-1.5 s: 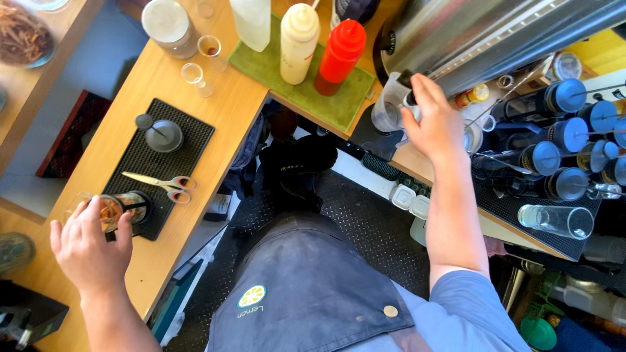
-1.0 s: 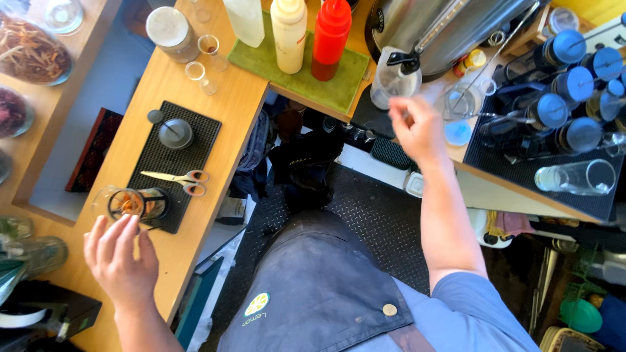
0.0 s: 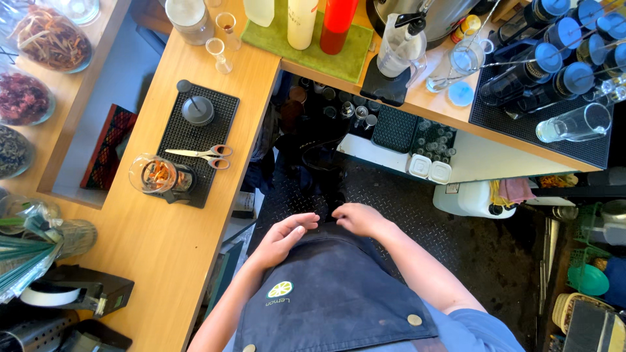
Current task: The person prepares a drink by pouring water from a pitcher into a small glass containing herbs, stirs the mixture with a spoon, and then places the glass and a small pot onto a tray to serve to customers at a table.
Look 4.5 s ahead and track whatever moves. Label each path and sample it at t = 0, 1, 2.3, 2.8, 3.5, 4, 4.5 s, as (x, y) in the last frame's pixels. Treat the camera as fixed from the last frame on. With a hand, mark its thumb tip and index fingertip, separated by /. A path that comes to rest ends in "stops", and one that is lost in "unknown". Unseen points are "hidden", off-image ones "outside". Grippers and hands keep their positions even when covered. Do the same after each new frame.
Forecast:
clear plastic measuring pitcher: (399, 49) (398, 48) (404, 56) (405, 57) (405, 57) (406, 57) (417, 59)
black water boiler tap lever: (405, 20) (405, 20) (415, 14) (417, 11) (417, 12) (420, 8) hidden
left hand: (303, 229)/(314, 215) (396, 52)/(400, 23) (408, 22)/(421, 10) (408, 20)/(421, 9) (408, 21)/(421, 10) (407, 20)/(424, 6) (425, 39)/(418, 30)
right hand: (337, 223)/(334, 215) (406, 78)/(416, 56) (412, 74)/(420, 58) (411, 77)/(421, 60) (412, 76)/(421, 58) (411, 76)/(420, 60) (411, 80)/(418, 54)

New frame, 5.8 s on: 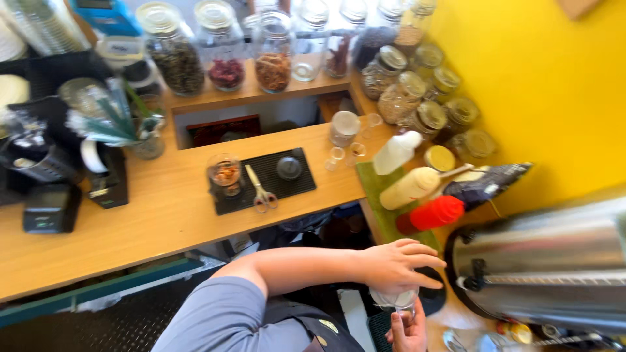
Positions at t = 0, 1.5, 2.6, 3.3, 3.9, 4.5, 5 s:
clear plastic measuring pitcher: (394, 293) (239, 172) (232, 160) (233, 161) (233, 162) (230, 157) (226, 154)
left hand: (413, 288)/(438, 289) (200, 187)/(202, 169) (202, 164)/(204, 151) (202, 165)/(205, 149) (209, 165)/(214, 156) (205, 171)/(198, 160) (208, 246)/(206, 246)
right hand: (394, 315)/(415, 294) (250, 192)/(264, 165) (242, 180)/(257, 153) (243, 181)/(258, 154) (243, 184)/(257, 153) (240, 179)/(251, 147) (234, 175)/(243, 142)

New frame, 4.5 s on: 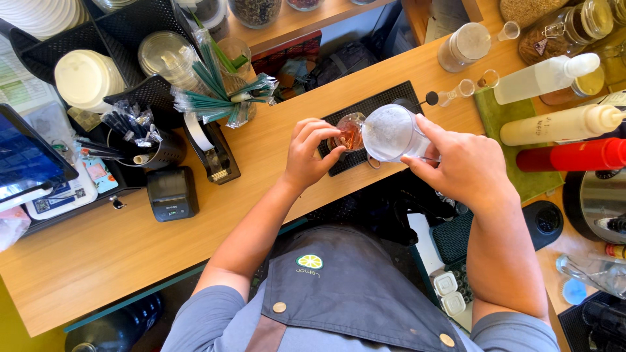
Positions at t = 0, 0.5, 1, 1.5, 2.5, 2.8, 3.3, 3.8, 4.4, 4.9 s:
clear plastic measuring pitcher: (392, 134) (386, 131) (392, 139) (413, 169) (573, 227) stops
long twisted metal bar spoon: hidden hidden hidden hidden (604, 301) (614, 308) outside (489, 179) (377, 132) (385, 125)
left hand: (343, 146)/(337, 135) (338, 216)/(334, 214) (337, 210)/(322, 209) (363, 226)/(352, 228) outside outside (457, 243)/(460, 241) (324, 171)/(319, 171) (334, 180)/(332, 162) (334, 180)/(332, 161)
right hand: (408, 161)/(416, 117) (401, 157)/(407, 112) (409, 168)/(414, 124) (432, 203)/(439, 169) (542, 279)/(553, 273) (625, 304)/(618, 298) outside (505, 188)/(490, 172) (358, 130)/(363, 133) (363, 123)/(368, 129)

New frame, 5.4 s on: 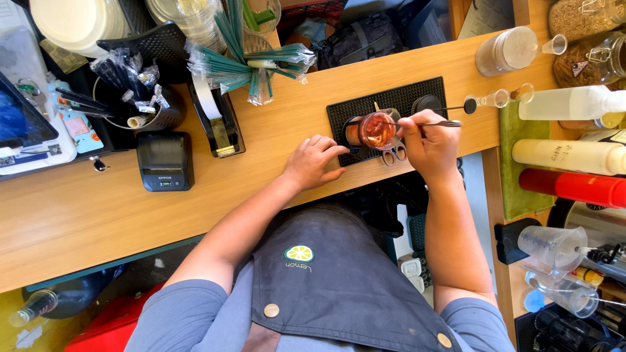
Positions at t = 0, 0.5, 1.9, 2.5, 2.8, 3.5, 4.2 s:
long twisted metal bar spoon: (417, 125) (411, 128) (417, 130) (410, 132) (426, 134) (413, 128) (416, 125)
right hand: (400, 120)/(403, 130) (400, 122)/(401, 130) (402, 125)/(402, 134) (400, 125)/(400, 132) (421, 130)/(419, 139) (402, 123)/(402, 131) (403, 123)/(404, 131)

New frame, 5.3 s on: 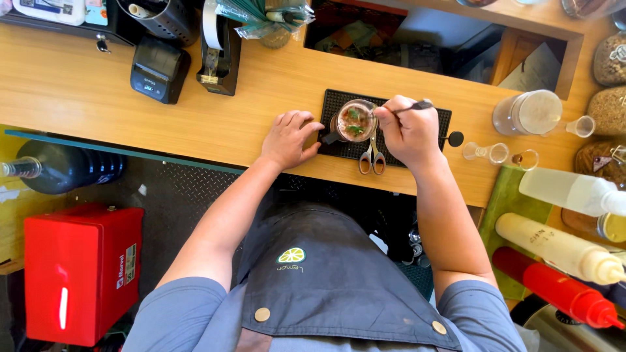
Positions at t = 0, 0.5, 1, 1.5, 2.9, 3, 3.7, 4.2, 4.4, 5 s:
long twisted metal bar spoon: (393, 111) (383, 119) (384, 111) (384, 117) (381, 115) (382, 119) (382, 120) (388, 129) (382, 128) (375, 126)
left hand: (317, 145)/(320, 126) (317, 143)/(320, 125) (318, 144)/(320, 125) (317, 144)/(320, 125) (317, 144)/(321, 125) (318, 144)/(321, 126) (315, 145)/(319, 129) (312, 151)/(317, 134) (310, 153)/(316, 135) (311, 157)/(319, 138)
right hand: (369, 112)/(374, 119) (375, 117)/(385, 124) (368, 111)/(375, 117) (366, 114)/(376, 120) (363, 116)/(371, 120) (369, 120)/(377, 123) (364, 116)/(371, 119) (365, 120)/(367, 125) stops

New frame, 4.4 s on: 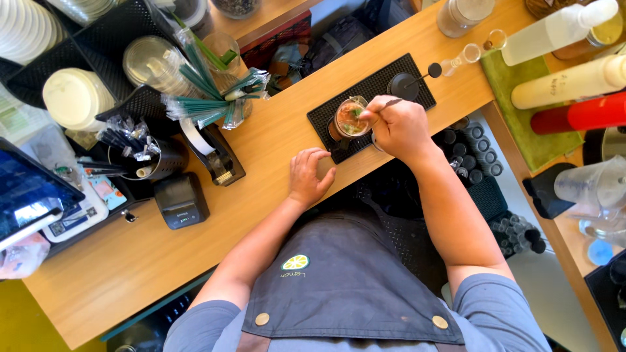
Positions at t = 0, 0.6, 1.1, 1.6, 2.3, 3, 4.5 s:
long twisted metal bar spoon: (378, 110) (371, 112) (376, 105) (408, 119) (378, 111) (517, 157) outside
left hand: (334, 170)/(328, 154) (336, 172)/(331, 155) (336, 172)/(330, 154) (336, 172)/(330, 154) (336, 172)/(330, 154) (389, 199)/(387, 196) (480, 214)/(480, 211)
right hand: (360, 117)/(365, 119) (359, 115)/(366, 118) (362, 113)/(367, 116) (396, 116)/(402, 121) (369, 117)/(374, 118) (567, 161)/(539, 161) outside

